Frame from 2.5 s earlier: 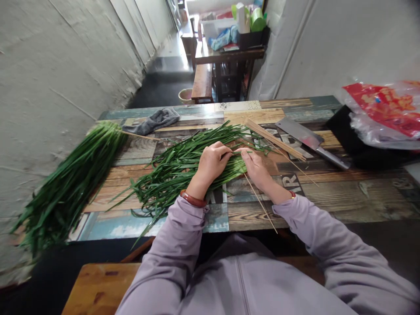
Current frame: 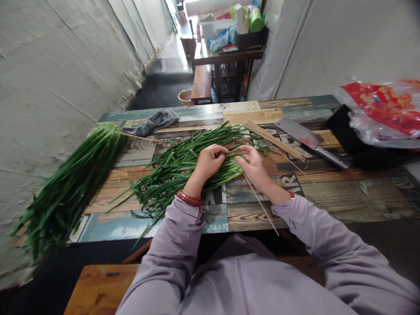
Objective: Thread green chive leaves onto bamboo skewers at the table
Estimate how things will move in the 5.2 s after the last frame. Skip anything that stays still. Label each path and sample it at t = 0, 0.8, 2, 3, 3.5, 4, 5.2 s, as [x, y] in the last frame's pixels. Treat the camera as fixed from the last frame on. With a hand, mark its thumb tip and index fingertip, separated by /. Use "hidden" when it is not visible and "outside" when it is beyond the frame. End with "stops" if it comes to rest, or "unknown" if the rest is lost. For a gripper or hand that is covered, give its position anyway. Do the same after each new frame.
left hand: [222, 156]/[230, 154] [222, 155]/[229, 154] [223, 156]/[231, 156] [215, 146]/[219, 145] [212, 151]/[213, 151] [211, 152]/[212, 151] [221, 150]/[223, 152]
right hand: [236, 157]/[240, 149] [236, 157]/[237, 150] [236, 157]/[240, 151] [236, 157]/[236, 160] stops

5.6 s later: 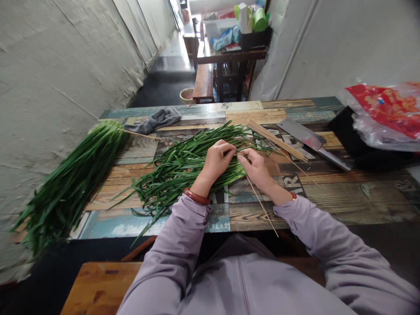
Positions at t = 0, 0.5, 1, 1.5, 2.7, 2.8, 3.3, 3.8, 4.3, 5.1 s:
left hand: [233, 150]/[237, 152] [230, 153]/[234, 153] [230, 147]/[231, 148] [230, 148]/[230, 150] [231, 154]/[237, 155] [231, 154]/[237, 155] [232, 155]/[237, 157] [223, 157]/[231, 157] [231, 156]/[232, 158] [232, 155]/[233, 158]
right hand: [239, 156]/[238, 157] [238, 158]/[238, 158] [239, 156]/[238, 157] [239, 156]/[238, 158] [242, 153]/[240, 159] [242, 153]/[240, 159] [243, 153]/[241, 147] [244, 152]/[239, 152] [244, 152]/[238, 153] [251, 149]/[240, 151]

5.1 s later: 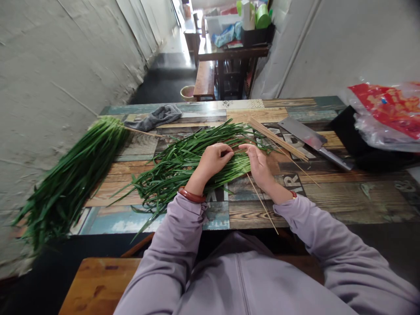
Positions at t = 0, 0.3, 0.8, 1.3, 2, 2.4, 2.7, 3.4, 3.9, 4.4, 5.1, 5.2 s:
bamboo skewer: [258, 195] [258, 196] [260, 192] [238, 152] [238, 146] [237, 148] [237, 148] [238, 146] [254, 168] [255, 182] [258, 184] [258, 184]
bunch of green chives: [225, 174] [226, 175] [227, 170] [215, 159] [213, 162] [216, 163] [216, 164] [217, 160] [219, 167] [210, 170] [213, 170] [214, 169]
left hand: [232, 153]/[234, 156] [233, 155]/[235, 159] [235, 152]/[236, 156] [219, 138]/[219, 143] [232, 143]/[229, 139] [235, 147]/[231, 143] [238, 149]/[231, 146] [232, 142]/[225, 146] [238, 155]/[230, 154] [207, 143]/[205, 140] [195, 150]/[197, 153] [192, 144]/[196, 144]
right hand: [251, 147]/[240, 149] [244, 151]/[240, 153] [251, 142]/[240, 146] [239, 153]/[237, 159] [240, 146]/[235, 150] [237, 147]/[234, 152] [237, 148]/[234, 153] [238, 148]/[236, 153] [247, 139]/[241, 143] [238, 147]/[236, 152] stops

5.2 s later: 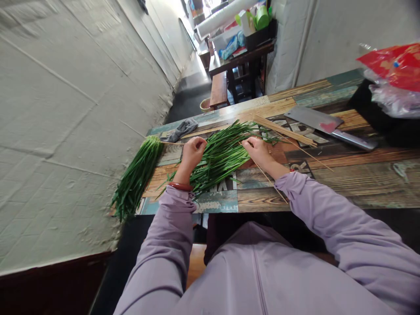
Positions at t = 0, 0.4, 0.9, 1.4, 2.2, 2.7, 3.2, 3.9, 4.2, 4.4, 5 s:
bunch of green chives: [223, 164] [224, 164] [224, 164] [237, 158] [222, 166] [228, 161] stops
left hand: [203, 145]/[207, 145] [211, 155]/[220, 151] [205, 141]/[209, 137] [236, 159]/[239, 162] [209, 134]/[208, 125] [221, 143]/[221, 141] [218, 144]/[221, 146] [217, 148]/[219, 145] [228, 152]/[230, 152] [224, 150]/[227, 152] [222, 145]/[224, 148]

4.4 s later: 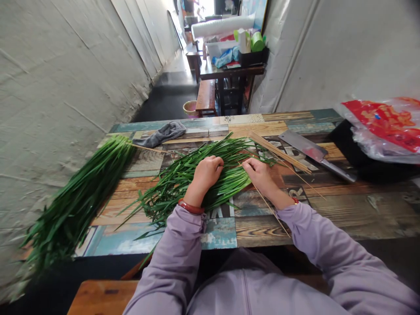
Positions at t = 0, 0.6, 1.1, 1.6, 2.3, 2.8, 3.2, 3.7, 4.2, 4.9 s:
left hand: [220, 167]/[223, 169] [221, 162]/[223, 166] [225, 166]/[229, 164] [218, 167]/[225, 167] [231, 165]/[234, 164] [225, 164]/[231, 163] [234, 165]/[235, 165] stops

